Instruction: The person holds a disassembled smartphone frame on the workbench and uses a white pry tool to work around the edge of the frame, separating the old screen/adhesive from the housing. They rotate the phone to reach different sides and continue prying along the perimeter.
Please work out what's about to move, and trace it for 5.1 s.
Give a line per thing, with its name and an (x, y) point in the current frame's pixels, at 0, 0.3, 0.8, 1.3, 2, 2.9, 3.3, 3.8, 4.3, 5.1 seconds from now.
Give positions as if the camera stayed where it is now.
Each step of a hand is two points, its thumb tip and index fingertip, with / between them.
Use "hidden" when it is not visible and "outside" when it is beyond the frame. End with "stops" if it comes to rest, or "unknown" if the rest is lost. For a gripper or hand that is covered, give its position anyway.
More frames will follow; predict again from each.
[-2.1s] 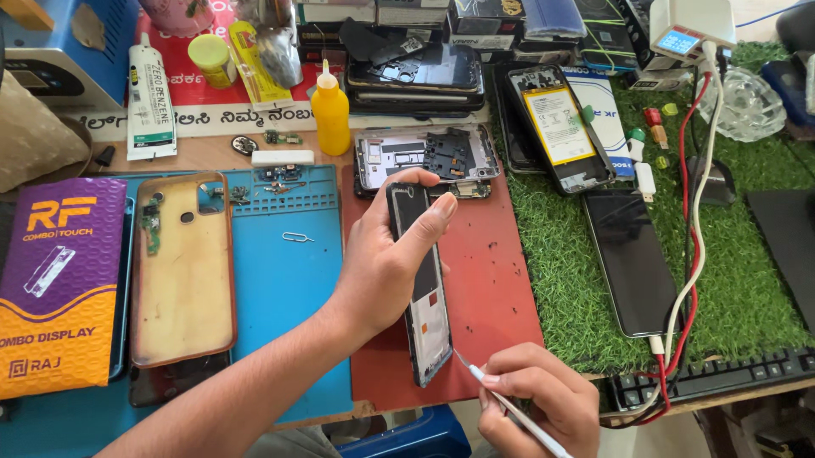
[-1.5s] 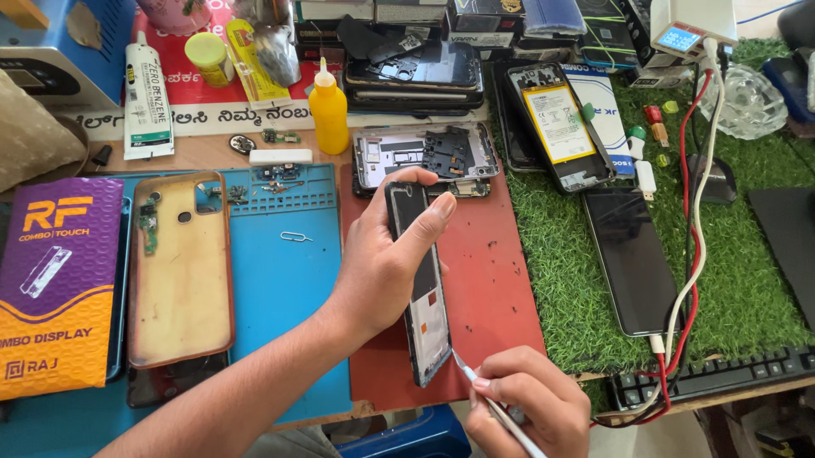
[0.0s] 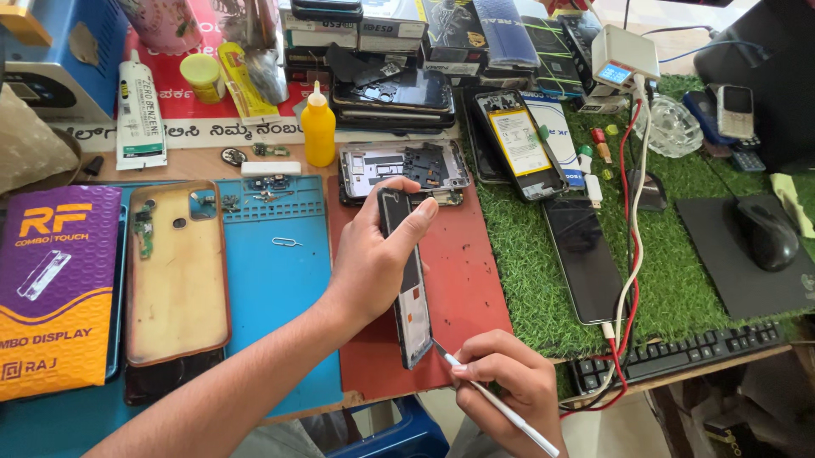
right hand: (463, 388)/(463, 372) (462, 390)/(463, 371) (465, 382)/(469, 368) (463, 383)/(465, 368) (462, 382)/(467, 368) (461, 385)/(463, 368) (461, 386)/(461, 370) (457, 380)/(461, 369) stops

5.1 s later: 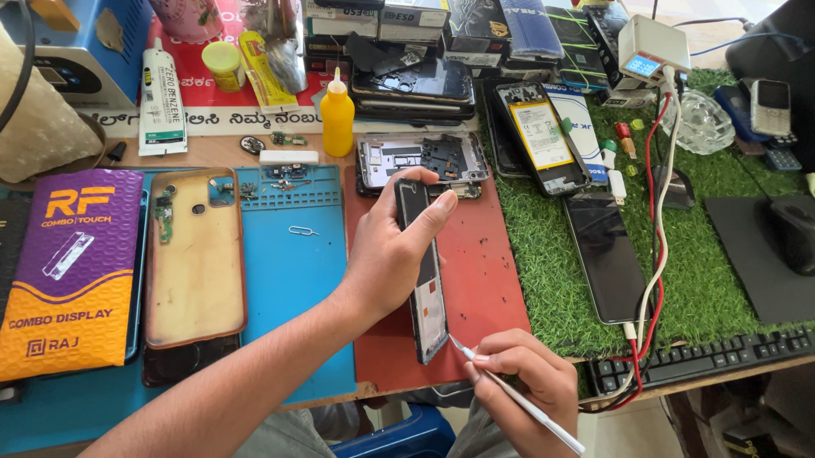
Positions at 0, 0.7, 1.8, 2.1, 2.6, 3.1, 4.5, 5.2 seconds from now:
disassembled smartphone frame: (425, 271) (424, 271) (428, 290) (428, 290) (429, 289) (429, 289) (426, 285) (425, 284)
white blade pry tool: (517, 396) (496, 398) (505, 415) (514, 413) (517, 417) (511, 419) (514, 373) (517, 408)
left hand: (449, 200)/(439, 186) (446, 200)/(436, 188) (457, 215)/(450, 213) (457, 215)/(449, 213) (458, 213)/(449, 212) (458, 214)/(449, 214) (454, 208)/(451, 192) (448, 207)/(441, 198)
right hand: (474, 373)/(483, 364) (462, 368)/(470, 355) (479, 390)/(493, 388) (487, 391)/(499, 386) (487, 392)/(497, 388) (488, 394)/(499, 391) (492, 353)/(502, 341) (486, 382)/(496, 368)

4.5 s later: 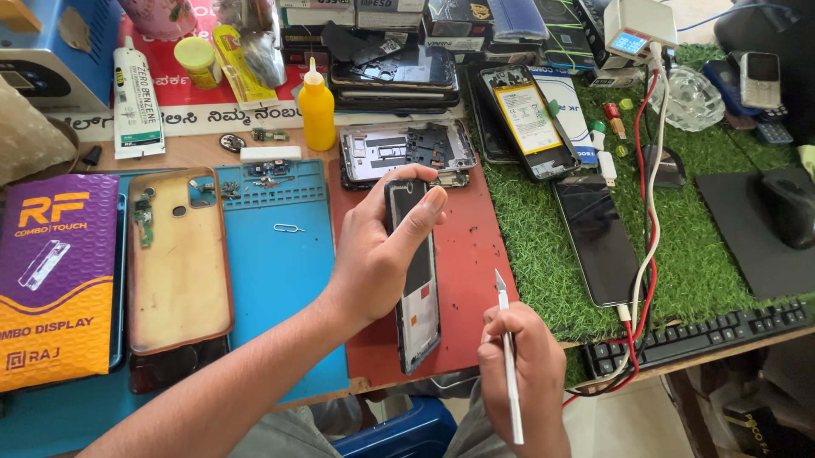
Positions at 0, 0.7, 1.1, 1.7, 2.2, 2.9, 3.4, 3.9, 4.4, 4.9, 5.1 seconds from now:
white blade pry tool: (509, 359) (514, 393) (502, 395) (470, 395) (476, 402) (466, 392) (463, 369) (467, 372) (472, 374) (469, 370) (478, 371)
left hand: (439, 196)/(437, 180) (435, 195)/(428, 187) (432, 197)/(425, 190) (429, 194)/(426, 192) (428, 196)/(424, 195) (425, 193)/(422, 196) (423, 193)/(419, 199) (429, 195)/(406, 201) (416, 197)/(403, 201) stops
right hand: (487, 340)/(496, 328) (481, 369)/(491, 354) (468, 370)/(478, 359) (449, 368)/(464, 368) (457, 363)/(467, 380) (447, 360)/(458, 371) (437, 332)/(449, 336) (441, 334)/(452, 334) (443, 336)/(453, 339) (438, 328)/(448, 333) (443, 333)/(454, 341)

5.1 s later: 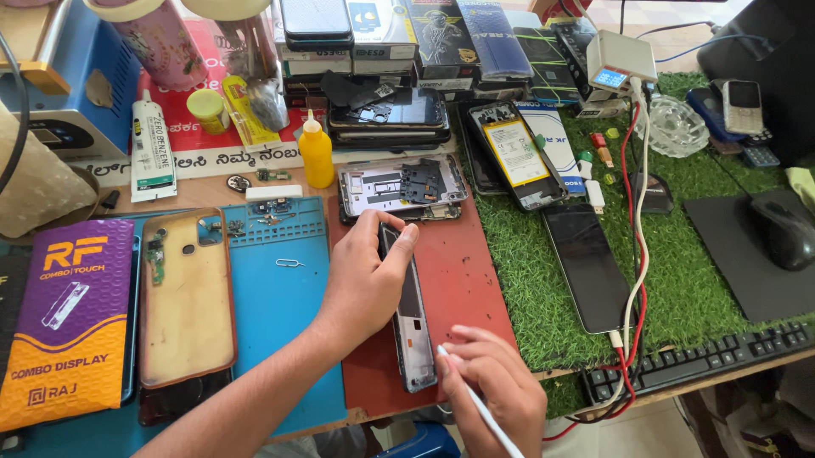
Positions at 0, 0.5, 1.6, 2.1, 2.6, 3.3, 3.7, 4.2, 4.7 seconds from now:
disassembled smartphone frame: (410, 305) (409, 303) (417, 316) (415, 319) (416, 319) (416, 320) (418, 325) (421, 330) (422, 330)
white blade pry tool: (475, 399) (472, 377) (481, 447) (487, 442) (488, 448) (493, 454) outside outside outside
left hand: (410, 229)/(400, 234) (413, 228)/(399, 232) (416, 234)/(428, 234) (408, 238)/(420, 238) (409, 236)/(418, 237) (409, 238)/(417, 239) (415, 243)/(418, 240) (426, 250)/(420, 248) (428, 253)/(421, 247)
right hand: (440, 362)/(452, 369) (446, 338)/(450, 349) (459, 416)/(478, 407) (476, 417)/(489, 404) (470, 431)/(487, 425) (472, 433)/(491, 433) (481, 433)/(495, 435) (495, 443)/(510, 441) (487, 440)/(504, 447)

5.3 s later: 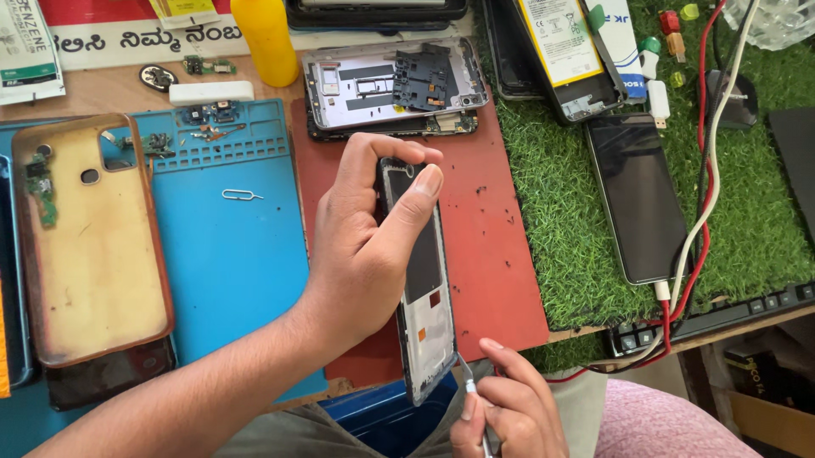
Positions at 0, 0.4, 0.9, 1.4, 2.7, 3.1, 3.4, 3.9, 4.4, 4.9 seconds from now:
white blade pry tool: (479, 415) (496, 414) (480, 411) (475, 402) (527, 313) (518, 317) (519, 307) (518, 305) (505, 309) (510, 324)
left hand: (430, 176)/(423, 165) (415, 160)/(425, 161) (415, 159)/(410, 163) (415, 150)/(410, 155) (411, 167)/(411, 163) (412, 169)/(410, 160) (413, 168)/(408, 161) (415, 167)/(412, 163) (417, 166)/(412, 165) (416, 163)/(410, 158)
right hand: (464, 391)/(483, 400) (480, 381)/(494, 394) (466, 374)/(484, 392) (449, 356)/(471, 364) (484, 296)/(490, 281) (475, 290)/(483, 284) (484, 279)/(492, 279) (480, 274)/(489, 277) (468, 273)/(475, 274) (473, 287)/(480, 293)

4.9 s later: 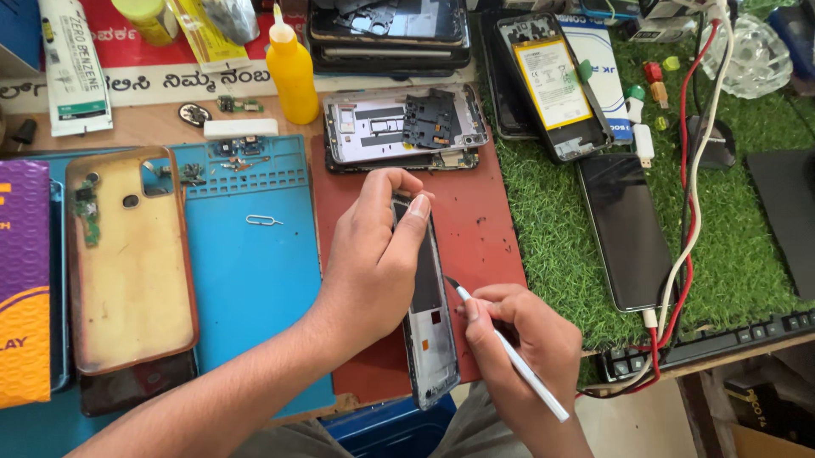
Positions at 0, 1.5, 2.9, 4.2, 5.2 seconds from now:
white blade pry tool: (508, 349) (513, 294) (567, 283) (518, 258) (520, 260)
left hand: (423, 197)/(417, 192) (427, 192)/(420, 188) (419, 185)/(437, 179) (428, 215)/(425, 207) (422, 228)/(427, 211)
right hand: (473, 312)/(479, 318) (481, 259)/(478, 258) (557, 238)/(518, 226) (487, 243)/(491, 224) (486, 245)/(492, 242)

